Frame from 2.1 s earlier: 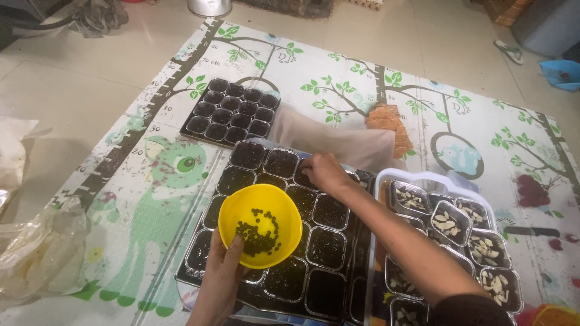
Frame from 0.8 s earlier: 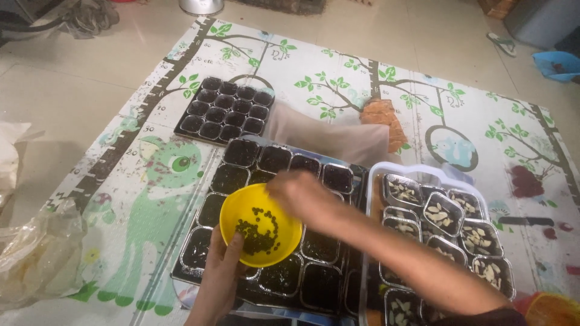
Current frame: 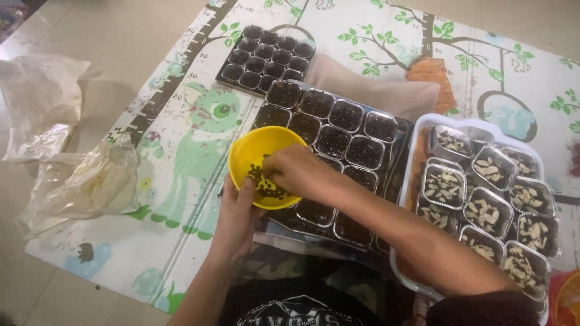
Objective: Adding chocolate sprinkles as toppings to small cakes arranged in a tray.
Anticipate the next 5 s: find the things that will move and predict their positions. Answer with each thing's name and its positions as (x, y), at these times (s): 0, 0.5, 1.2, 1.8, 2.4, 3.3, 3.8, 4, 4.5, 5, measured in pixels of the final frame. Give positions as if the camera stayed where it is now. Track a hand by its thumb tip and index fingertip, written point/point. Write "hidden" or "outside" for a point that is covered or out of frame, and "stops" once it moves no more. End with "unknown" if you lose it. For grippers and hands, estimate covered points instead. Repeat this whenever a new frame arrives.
yellow plastic bowl: (268, 168) (249, 174) (225, 170) (230, 170) (235, 173) (249, 179) (235, 175) (233, 175) (230, 174) (237, 174)
left hand: (250, 174)/(249, 158) (230, 181)/(228, 169) (205, 184)/(206, 173) (210, 184)/(210, 170) (215, 186)/(216, 173) (230, 189)/(228, 173) (215, 186)/(213, 171) (213, 187)/(211, 172) (210, 186)/(208, 171) (217, 186)/(219, 174)
right hand: (276, 176)/(267, 179) (278, 149)/(276, 141) (299, 151)/(295, 142) (295, 155)/(289, 147) (296, 146)/(287, 140) (257, 184)/(250, 179) (295, 153)/(291, 145) (292, 149)/(290, 140) (297, 156)/(291, 149) (289, 154)/(282, 146)

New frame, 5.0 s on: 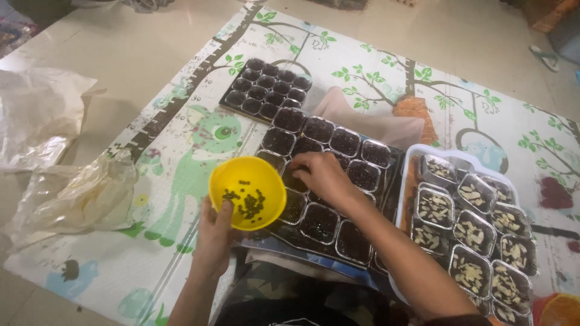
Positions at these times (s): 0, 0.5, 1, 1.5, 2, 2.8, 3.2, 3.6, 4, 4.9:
yellow plastic bowl: (247, 193) (269, 195) (264, 195) (271, 199) (273, 172) (260, 170) (258, 169) (257, 170) (256, 169) (271, 181)
left hand: (229, 203)/(228, 192) (254, 218)/(246, 186) (247, 210)/(238, 188) (267, 211)/(245, 195) (269, 182)/(244, 170) (252, 179)/(233, 171) (251, 179)/(231, 171) (250, 179)/(230, 172) (251, 180)/(226, 169) (267, 197)/(245, 180)
right hand: (297, 175)/(291, 167) (262, 217)/(250, 210) (259, 219)/(255, 221) (265, 222)/(252, 215) (312, 142)/(310, 136) (313, 144)/(307, 135) (305, 148)/(300, 148) (316, 147)/(304, 146) (317, 137)/(303, 132) (276, 205)/(269, 201)

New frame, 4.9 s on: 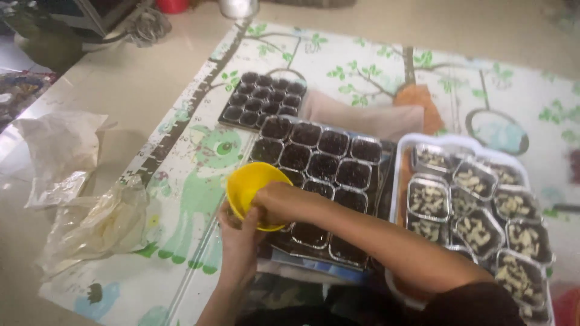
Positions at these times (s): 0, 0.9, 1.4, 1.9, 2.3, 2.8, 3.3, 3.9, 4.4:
yellow plastic bowl: (259, 195) (242, 192) (244, 194) (252, 191) (265, 170) (309, 121) (258, 105) (172, 206) (165, 230)
left hand: (254, 211)/(235, 196) (233, 206)/(210, 198) (234, 208)/(212, 198) (242, 204)/(223, 188) (260, 188)/(234, 158) (313, 154)/(297, 101) (264, 119)/(229, 107) (164, 221)/(153, 217) (139, 249)/(147, 241)
right hand: (267, 217)/(260, 214) (305, 154)/(300, 149) (297, 150)/(292, 145) (313, 128)/(303, 125) (309, 120)/(306, 119) (319, 110)/(309, 116) (309, 117)/(305, 119) (313, 127)/(310, 131) (310, 137)/(293, 124)

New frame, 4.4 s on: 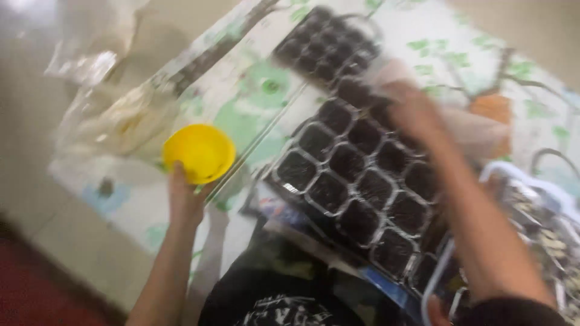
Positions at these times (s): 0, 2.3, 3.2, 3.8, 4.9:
yellow plastic bowl: (199, 154) (213, 189) stops
clear bag of chocolate sprinkles: hidden (346, 296) outside (413, 302) (410, 211)
left hand: (177, 168)/(184, 161) (308, 270)/(320, 256) (390, 305)/(433, 316) (381, 258)/(410, 262) (376, 204)/(400, 206)
right hand: (401, 118)/(386, 94) outside outside outside (455, 178)/(443, 172)

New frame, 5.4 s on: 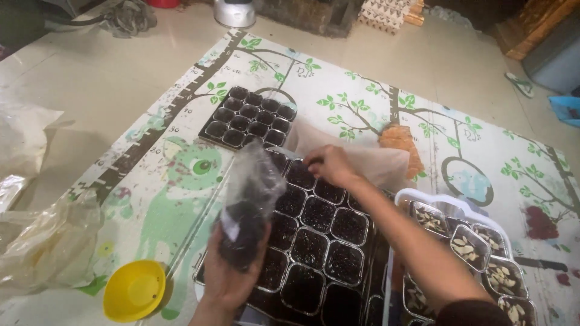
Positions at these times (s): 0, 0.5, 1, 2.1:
clear bag of chocolate sprinkles: (247, 208) (225, 213) (221, 217) (265, 249)
left hand: (221, 222)/(234, 209) (198, 226)/(217, 209) (194, 230)/(212, 213) (247, 247)/(270, 237)
right hand: (312, 167)/(303, 161) (304, 168)/(300, 167) (306, 168)/(300, 166) (286, 246)/(278, 249)

